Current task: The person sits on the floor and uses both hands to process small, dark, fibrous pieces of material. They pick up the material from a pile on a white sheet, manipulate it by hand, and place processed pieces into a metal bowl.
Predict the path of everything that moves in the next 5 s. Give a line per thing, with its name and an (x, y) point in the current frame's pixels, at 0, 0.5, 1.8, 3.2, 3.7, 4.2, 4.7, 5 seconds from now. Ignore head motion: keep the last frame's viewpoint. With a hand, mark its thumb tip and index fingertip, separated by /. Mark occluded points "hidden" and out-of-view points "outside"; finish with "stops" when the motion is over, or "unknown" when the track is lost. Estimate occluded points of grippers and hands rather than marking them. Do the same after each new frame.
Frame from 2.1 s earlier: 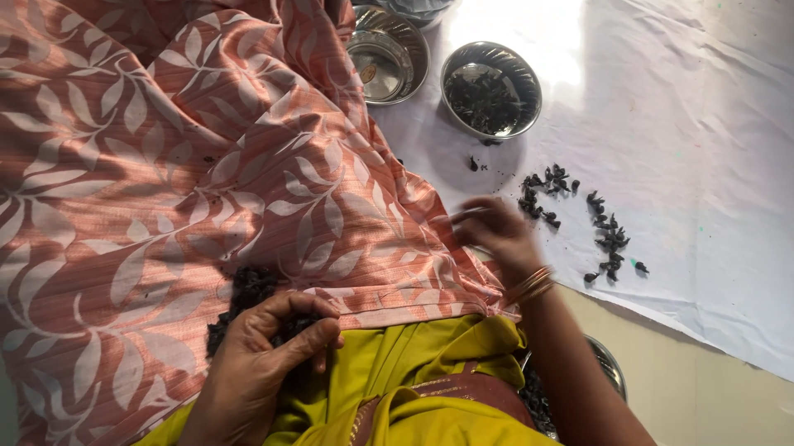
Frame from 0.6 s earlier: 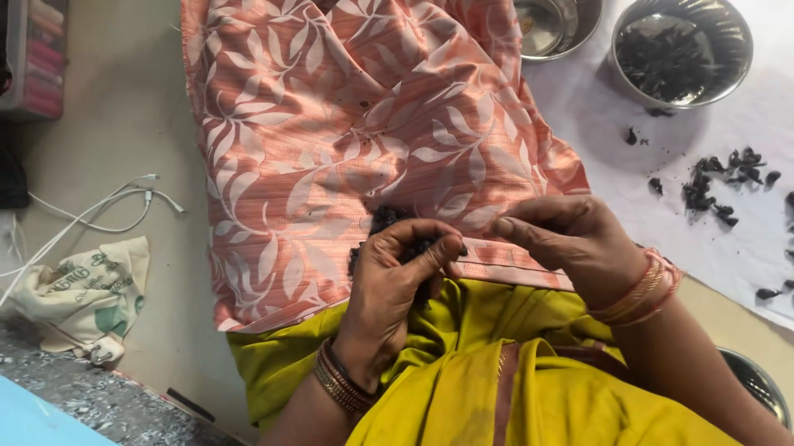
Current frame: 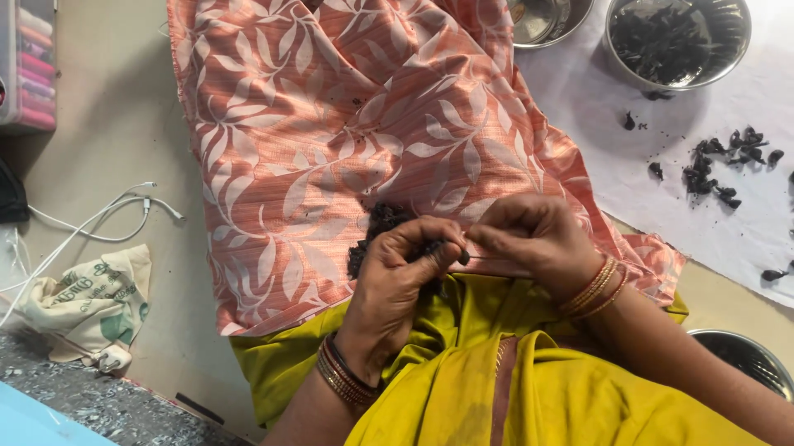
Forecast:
small dark piece: (463, 256) (458, 238) (474, 252) hidden hidden hidden hidden hidden
left hand: (455, 248)/(454, 239) (447, 234)/(440, 225) (471, 257)/(479, 236) (449, 245)/(437, 229) (446, 246)/(446, 232) (492, 292)/(494, 281) (470, 266)/(457, 250) (475, 263)/(462, 248)
right hand: (476, 240)/(475, 244) (462, 267)/(471, 268) (488, 229)/(498, 232) (510, 337)/(448, 215) (540, 229)/(468, 226) (721, 134)/(690, 148) (514, 290)/(506, 288) (522, 245)/(484, 228)

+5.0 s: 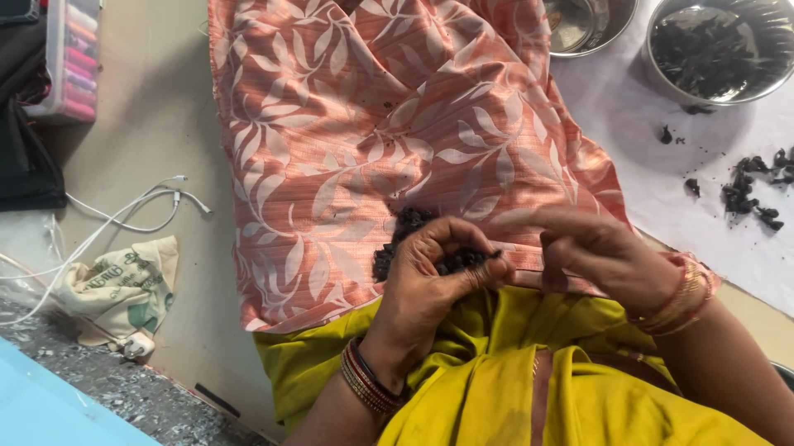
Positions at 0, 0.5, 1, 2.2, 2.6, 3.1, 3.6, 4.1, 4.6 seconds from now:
string of dark fibrous pieces: (414, 238) (406, 233) (413, 232) (420, 229) (426, 231) (439, 247) (433, 234) (434, 233) (406, 239)
left hand: (501, 265)/(487, 249) (486, 256)/(477, 238) (473, 249)/(469, 235) (503, 261)/(490, 247) (497, 259)/(485, 248) (475, 246)/(464, 232) (472, 241)/(473, 218) (485, 251)/(486, 241) (497, 277)/(499, 264)
right hand: (549, 248)/(508, 231) (571, 294)/(477, 211) (559, 213)/(518, 229) (605, 221)/(590, 172) (588, 231)/(554, 250) (746, 235)/(609, 164) (550, 310)/(485, 244) (619, 191)/(602, 192) (689, 206)/(672, 203)

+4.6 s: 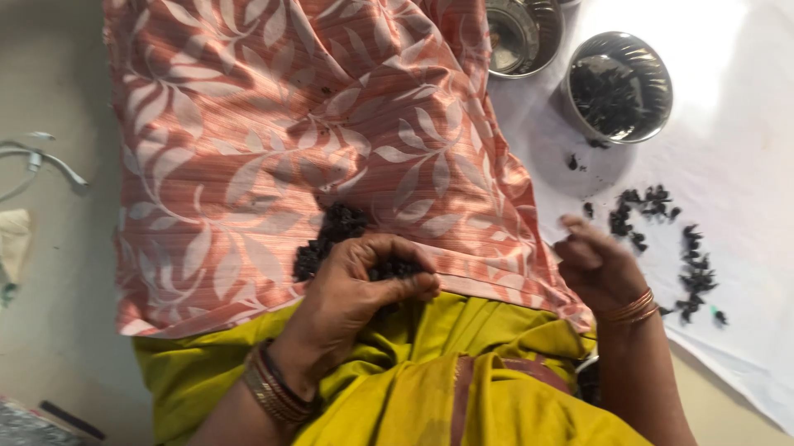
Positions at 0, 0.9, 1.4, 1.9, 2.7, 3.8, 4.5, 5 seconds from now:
string of dark fibrous pieces: (337, 238) (358, 263) (351, 235) (333, 239) (316, 241) (321, 243) stops
small dark piece: hidden hidden hidden (590, 216) hidden (431, 282) (432, 281) (426, 266)
left hand: (427, 281)/(429, 269) (381, 242)/(381, 234) (400, 257)/(406, 247) (427, 270)/(426, 263) (426, 275)/(429, 266) (421, 275)/(422, 270) (425, 275)/(425, 269) (414, 263)/(415, 254)
right hand: (581, 230)/(569, 226) (655, 331)/(649, 281) (618, 245)/(627, 242) (603, 223)/(606, 213) (459, 247)/(448, 242) (445, 259)/(439, 263) (440, 259)/(440, 265) (440, 265)/(437, 269)

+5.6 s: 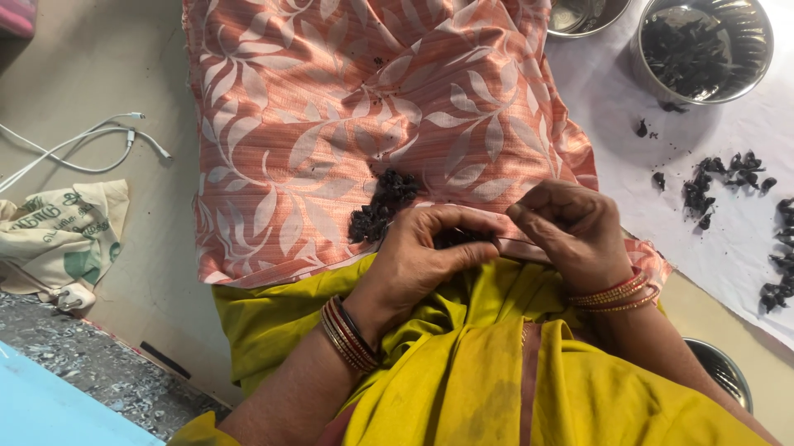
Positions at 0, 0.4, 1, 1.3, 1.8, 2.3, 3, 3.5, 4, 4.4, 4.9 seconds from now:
string of dark fibrous pieces: (390, 206) (389, 203) (387, 200) (387, 201) (386, 203) (384, 200) (397, 209) (411, 213) (392, 205) stops
left hand: (495, 253)/(506, 228) (481, 227)/(474, 214) (478, 227)/(471, 215) (480, 227)/(474, 208) (469, 218)/(471, 204) (472, 232)/(474, 217) (473, 230)/(459, 211) (463, 210)/(455, 198) (450, 215)/(455, 193) (466, 229)/(467, 215) (471, 235)/(476, 217)
right hand: (517, 217)/(518, 220) (529, 228)/(531, 233) (788, 213)/(620, 166) (546, 292)/(481, 205) (559, 206)/(516, 213) (729, 169)/(750, 163) (530, 259)/(524, 264) outside/(705, 197) (537, 307)/(477, 226) (620, 171)/(605, 182) (657, 192)/(672, 184)

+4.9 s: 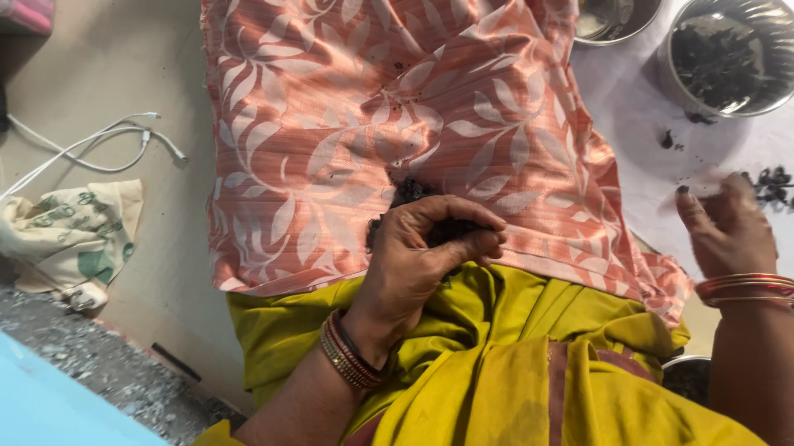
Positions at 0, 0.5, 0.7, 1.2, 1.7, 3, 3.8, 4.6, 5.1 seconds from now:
string of dark fibrous pieces: (412, 206) (419, 212) (412, 212) (421, 211) (416, 211) (437, 209) (448, 210) (440, 209) (430, 207)
left hand: (491, 240)/(496, 223) (501, 237)/(493, 218) (489, 234)/(478, 216) (509, 251)/(511, 229) (480, 219)/(485, 196) (484, 231)/(483, 213) (518, 281)/(543, 272) (540, 307)/(529, 293) (533, 288)/(524, 273)
right hand: (683, 197)/(698, 188) (666, 221)/(579, 223) (659, 258)/(572, 263) (690, 235)/(544, 151) (532, 284)/(501, 231) (638, 192)/(620, 200) (659, 204)/(662, 213) (711, 210)/(727, 206) (720, 203)/(726, 202)

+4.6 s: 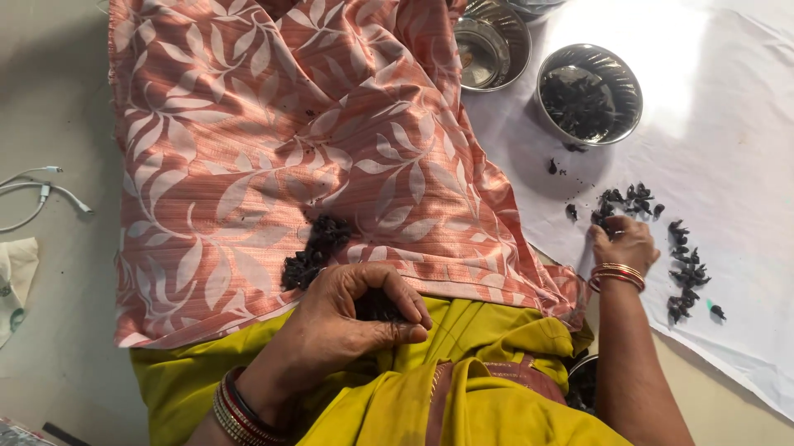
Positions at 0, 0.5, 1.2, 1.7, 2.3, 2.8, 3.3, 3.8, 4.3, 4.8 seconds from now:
string of dark fibrous pieces: (323, 250) (314, 249) (312, 252) (303, 257) (299, 256) (312, 250) (298, 256) (304, 246) (303, 246) (314, 247)
small dark piece: hidden (613, 230) (568, 206) (433, 287) (398, 265) (366, 244) (383, 283) (387, 266) (387, 259) (389, 260)
left hand: (421, 334)/(411, 321) (416, 316)/(408, 303) (422, 303)/(422, 297) (413, 283)/(422, 279) (406, 296)/(412, 287) (361, 257)/(362, 243) (377, 300)/(386, 284) (380, 282)/(388, 269) (381, 273)/(392, 263) (390, 270)/(392, 265)
right hand: (592, 229)/(603, 226) (597, 223)/(602, 222) (581, 211)/(586, 203) (450, 280)/(438, 270) (441, 277)/(410, 264) (403, 289)/(378, 256) (454, 256)/(447, 266) (473, 234)/(450, 231) (446, 265)/(425, 269) (440, 260)/(429, 254)

